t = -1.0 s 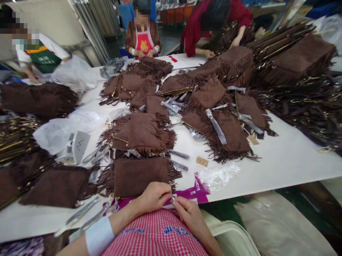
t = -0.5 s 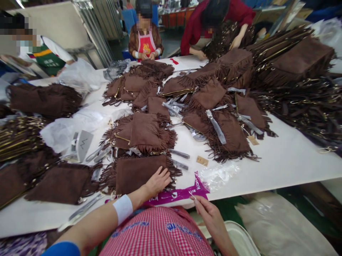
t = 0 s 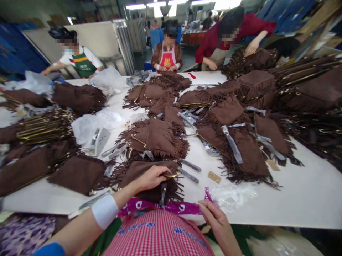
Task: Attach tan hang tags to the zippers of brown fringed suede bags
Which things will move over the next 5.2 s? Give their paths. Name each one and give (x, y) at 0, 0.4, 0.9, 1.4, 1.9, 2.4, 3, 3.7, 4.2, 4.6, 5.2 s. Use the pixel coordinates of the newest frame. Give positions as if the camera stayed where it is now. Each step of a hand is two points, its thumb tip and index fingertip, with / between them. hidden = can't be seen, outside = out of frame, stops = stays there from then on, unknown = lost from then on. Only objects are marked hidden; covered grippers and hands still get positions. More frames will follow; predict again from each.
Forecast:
brown fringed suede bag: (147, 178) (138, 167) (144, 167) (140, 156) (142, 169) (139, 170) (134, 184) stops
left hand: (166, 179)/(172, 178) (150, 163)/(155, 161) (152, 160)/(152, 158) (117, 161)/(120, 162) (154, 185)/(156, 184) (162, 180)/(166, 175) (158, 175)/(162, 178) (158, 169)/(158, 173) (157, 170)/(156, 171) (158, 170)/(158, 175) (152, 164)/(154, 171)
right hand: (201, 207)/(196, 207) (173, 184)/(171, 186) (147, 156)/(147, 157) (190, 152)/(188, 151) (168, 185)/(169, 189) (174, 163)/(172, 166) unknown

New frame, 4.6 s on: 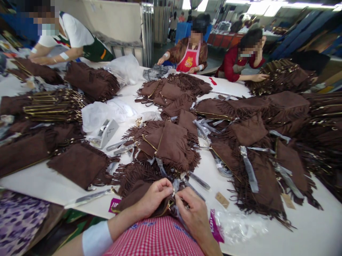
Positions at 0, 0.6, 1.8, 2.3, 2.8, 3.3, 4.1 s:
tan hang tag with string: hidden hidden hidden hidden hidden (189, 219) (187, 210)
left hand: (175, 189)/(171, 192) (168, 181)/(167, 188) (184, 197)/(180, 204) (181, 194)/(180, 199) (176, 197)/(176, 197) (178, 199)/(182, 199) (183, 206)/(185, 208)
right hand: (177, 195)/(174, 202) (177, 191)/(171, 193) (184, 190)/(181, 191) (185, 193)/(183, 189) (194, 221)/(182, 201) (193, 228)/(186, 205) (190, 203)/(181, 199)

